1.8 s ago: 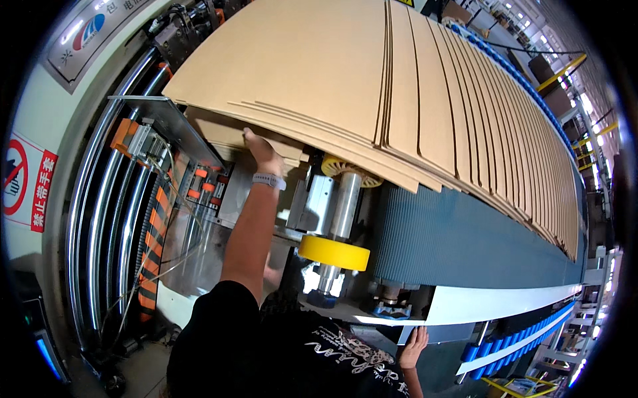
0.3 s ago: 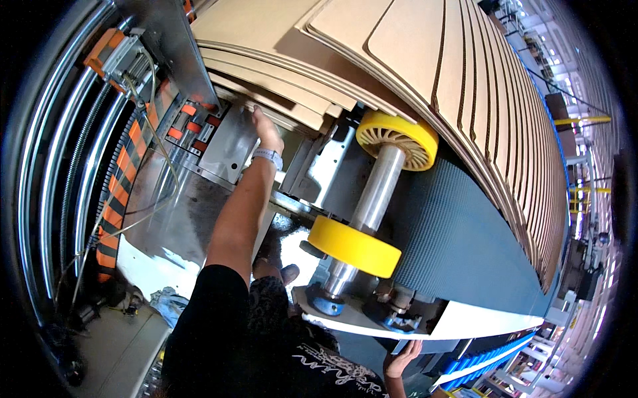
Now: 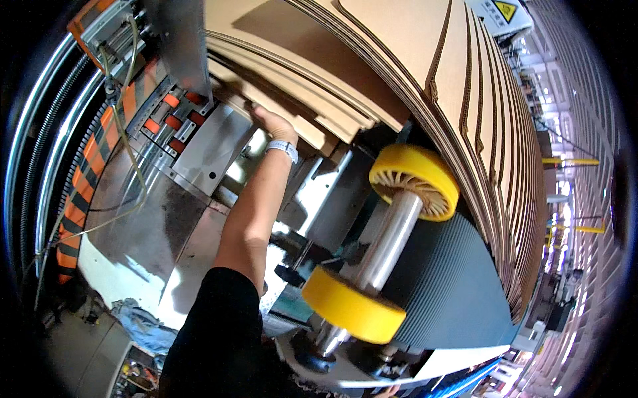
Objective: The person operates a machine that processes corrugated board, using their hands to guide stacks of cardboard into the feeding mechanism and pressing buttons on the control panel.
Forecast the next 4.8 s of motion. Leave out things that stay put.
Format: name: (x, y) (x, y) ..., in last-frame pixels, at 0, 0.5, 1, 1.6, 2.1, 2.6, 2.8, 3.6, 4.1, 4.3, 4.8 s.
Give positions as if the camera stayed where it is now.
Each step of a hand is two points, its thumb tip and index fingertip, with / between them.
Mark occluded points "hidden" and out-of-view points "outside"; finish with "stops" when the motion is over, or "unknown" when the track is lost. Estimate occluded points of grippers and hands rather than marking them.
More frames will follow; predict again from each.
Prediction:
stack of brown corrugated cardboard sheets: (299, 80) (305, 85) (306, 68) (309, 61) (349, 14) (335, 39) (329, 34) (309, 56) (450, 23) (518, 47) outside
left hand: (257, 105)/(258, 102) (258, 115)/(275, 107) (278, 101)/(300, 100) (268, 99)/(289, 97) (272, 92)/(287, 93) (264, 110)/(279, 104) (263, 90)/(282, 76) (265, 94)/(267, 101) (305, 38)/(310, 62) outside/(345, 16) outside/(299, 20)
right hand: (377, 385)/(394, 378) (373, 385)/(392, 377) (376, 381)/(391, 373) (380, 382)/(389, 373) (378, 382)/(387, 372) (361, 385)/(386, 377) (363, 384)/(387, 380) (373, 388)/(385, 379) (371, 383)/(387, 373) stops

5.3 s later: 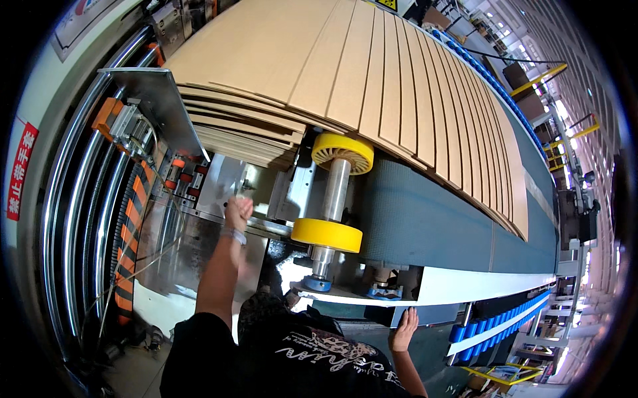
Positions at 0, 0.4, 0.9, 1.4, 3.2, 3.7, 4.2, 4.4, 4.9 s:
left hand: (231, 195)/(242, 196) (246, 250)/(249, 256) (246, 246)/(248, 252) (247, 234)/(251, 239) (250, 208)/(262, 216) (236, 237)/(238, 243) (244, 255)/(242, 242) (235, 246)/(235, 250) (244, 237)/(246, 242)

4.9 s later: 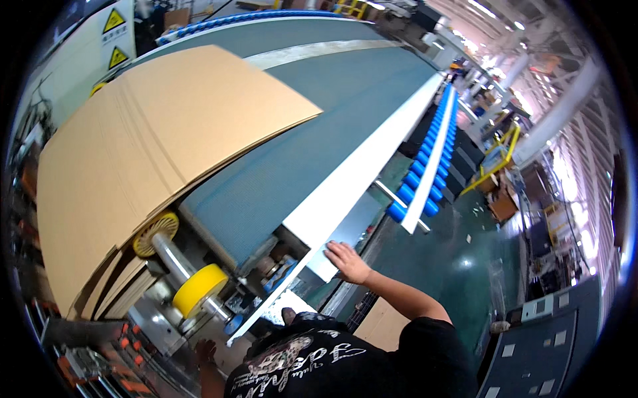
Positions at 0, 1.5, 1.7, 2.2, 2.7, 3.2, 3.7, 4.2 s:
stack of brown corrugated cardboard sheets: (105, 189) (105, 189) (105, 189) (105, 189) (75, 242) (72, 248) (75, 259) (75, 259)
left hand: (199, 336)/(205, 336) (217, 311)/(218, 316) (211, 318)/(212, 323) (219, 339)/(220, 341) (119, 299)/(129, 287) (114, 281)/(123, 273) (142, 278)/(159, 292) (215, 331)/(220, 332)
right hand: (338, 274)/(327, 251) (332, 271)/(321, 255) (328, 265)/(314, 250) (341, 273)/(333, 250) (336, 269)/(330, 247) (338, 268)/(332, 246) (340, 265)/(334, 244) (336, 270)/(332, 247)

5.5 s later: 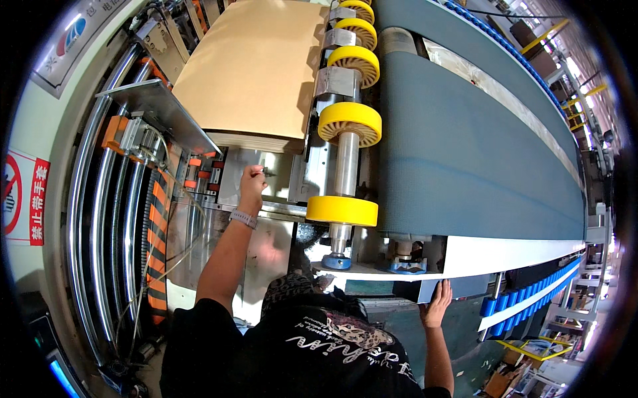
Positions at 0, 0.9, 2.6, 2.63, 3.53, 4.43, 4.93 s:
left hand: (264, 175)/(262, 167) (344, 270)/(346, 274) (322, 292)/(323, 287) (322, 292)/(323, 288) (307, 235)/(312, 240) (264, 120)/(274, 136) (262, 117)/(264, 127)
right hand: (423, 300)/(442, 283) (460, 302)/(409, 283) (431, 245)/(363, 252) (430, 246)/(362, 252) (404, 275)/(375, 263) (410, 311)/(402, 315) (420, 312)/(419, 308)

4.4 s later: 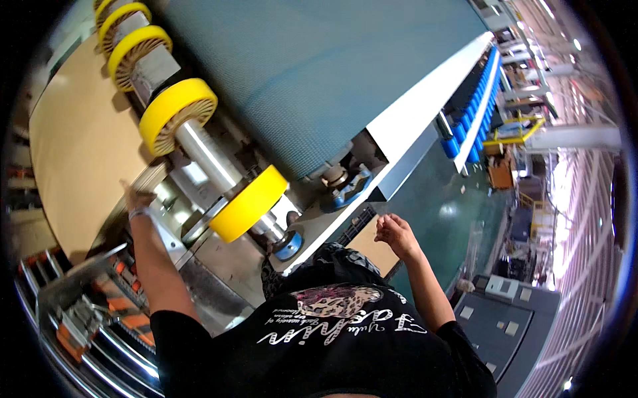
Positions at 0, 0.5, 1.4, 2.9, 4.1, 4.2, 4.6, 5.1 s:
stack of brown corrugated cardboard sheets: (85, 149) (91, 140) (84, 153) (84, 150) (86, 146) (98, 142) (97, 138) (94, 149)
left hand: (125, 176)/(144, 178) (121, 176)/(131, 178) (122, 183)/(139, 182) (139, 183)/(132, 185) (144, 185)/(144, 189) (145, 182)/(145, 190) (150, 180)/(147, 190) (154, 187)/(146, 187)
right hand: (388, 218)/(384, 225) (395, 202)/(392, 198) (404, 192)/(405, 184) (383, 185)/(391, 184) (399, 175)/(393, 177) (402, 175)/(394, 177) (406, 179)/(398, 184) (420, 179)/(416, 177)

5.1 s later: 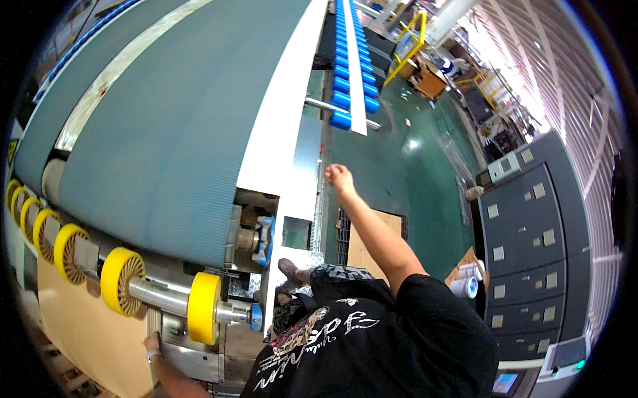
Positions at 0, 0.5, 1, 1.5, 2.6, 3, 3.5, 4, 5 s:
stack of brown corrugated cardboard sheets: (98, 333) (91, 326) (97, 334) (102, 335) (104, 350) (103, 355) (106, 363) (109, 365) (123, 374)
left hand: (159, 329)/(155, 333) (164, 327)/(151, 333) (165, 330)/(156, 334) (164, 344)/(158, 342) (169, 355)/(156, 361) (170, 362)/(157, 366) (171, 368)/(159, 372) stops
right hand: (335, 168)/(333, 167) (333, 141)/(323, 145) (331, 140)/(321, 143) (326, 140)/(320, 147) (341, 127)/(336, 130) (339, 129)/(333, 131) (349, 155)/(343, 155) (268, 345)/(271, 343) (159, 370)/(153, 363)

